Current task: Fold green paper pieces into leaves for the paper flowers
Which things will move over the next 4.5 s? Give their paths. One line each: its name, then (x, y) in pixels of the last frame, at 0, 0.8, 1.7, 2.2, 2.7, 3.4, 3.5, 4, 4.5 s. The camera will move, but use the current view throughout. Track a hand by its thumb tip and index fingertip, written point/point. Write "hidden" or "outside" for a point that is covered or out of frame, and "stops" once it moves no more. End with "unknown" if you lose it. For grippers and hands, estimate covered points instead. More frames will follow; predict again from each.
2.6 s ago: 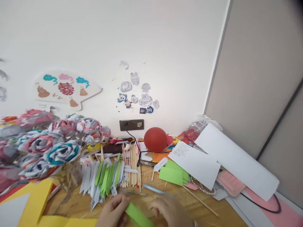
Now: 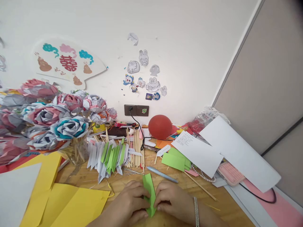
green paper piece: (150, 194) (149, 192) (148, 188) (148, 190) (148, 188) (148, 191) stops
left hand: (151, 215)/(152, 213) (147, 207)/(148, 210) (144, 205)/(149, 205) (145, 203)/(147, 205) (146, 204)/(147, 206) (148, 204)/(148, 205) (147, 204)/(148, 206) (145, 212)/(147, 208) (146, 208)/(146, 208)
right hand: (155, 208)/(153, 211) (153, 211)/(154, 205) (151, 212)/(152, 203) (154, 205)/(152, 204) (150, 210)/(151, 202) (156, 203)/(153, 202) (158, 201)/(154, 202) (158, 205)/(155, 205) (156, 206)/(156, 206)

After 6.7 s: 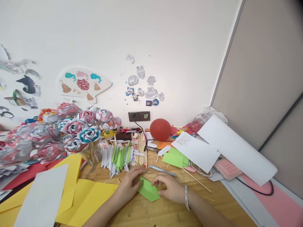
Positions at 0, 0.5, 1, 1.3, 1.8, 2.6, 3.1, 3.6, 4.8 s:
green paper piece: (149, 190) (147, 176) (151, 173) (152, 180) (152, 186) (153, 184) (152, 183) (152, 183) (154, 180)
left hand: (138, 182)/(147, 173) (144, 180)/(144, 176) (146, 188)/(149, 184) (151, 194)/(154, 194) (153, 200)/(151, 201) (148, 193)/(151, 196) (150, 192)/(151, 194) (149, 192)/(149, 192) (144, 184)/(149, 180)
right hand: (160, 193)/(153, 187) (157, 181)/(153, 174) (154, 192)/(151, 180) (153, 194)/(154, 191) (155, 198)/(157, 195) (158, 191)/(158, 193) (157, 191)/(157, 192) (155, 194)/(157, 190) (163, 191)/(161, 181)

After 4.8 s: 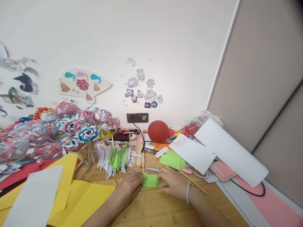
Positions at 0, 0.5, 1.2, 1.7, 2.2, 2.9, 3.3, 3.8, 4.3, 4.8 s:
green paper piece: (151, 181) (149, 181) (150, 179) (150, 179) (150, 180) (149, 190) (149, 190) (150, 192) stops
left hand: (141, 185)/(146, 182) (143, 185)/(143, 186) (142, 179)/(143, 181) (143, 185)/(150, 183) (138, 186)/(145, 187) (139, 186)/(140, 190) (139, 187)/(142, 188) (140, 192)/(144, 191) (141, 189)/(144, 195) (139, 189)/(149, 188)
right hand: (159, 192)/(157, 182) (156, 187)/(157, 184) (157, 180)/(158, 182) (157, 180)/(159, 178) (158, 183)/(157, 179) (157, 189)/(157, 187) (157, 186)/(157, 187) (157, 185)/(156, 187) (158, 183)/(155, 188) (154, 186)/(152, 188)

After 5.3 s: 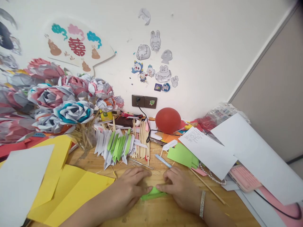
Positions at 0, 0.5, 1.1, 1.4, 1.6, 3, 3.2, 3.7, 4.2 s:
green paper piece: (154, 194) (156, 191) (155, 191) (154, 188) (153, 188) (152, 189) (155, 186) (156, 183) (158, 180)
left hand: (145, 191)/(155, 191) (145, 197)/(150, 195) (147, 196)/(146, 201) (145, 188)/(144, 194) (143, 186)/(141, 189) (147, 191)/(141, 203) (145, 190)/(140, 200) (145, 186)/(138, 193) (146, 184)/(137, 191)
right hand: (161, 188)/(158, 188) (167, 192)/(164, 190) (157, 190)/(162, 197) (159, 188)/(162, 191) (159, 185)/(162, 183) (155, 186)/(156, 192) (157, 186)/(160, 190) (163, 181)/(165, 186) (169, 178)/(171, 182)

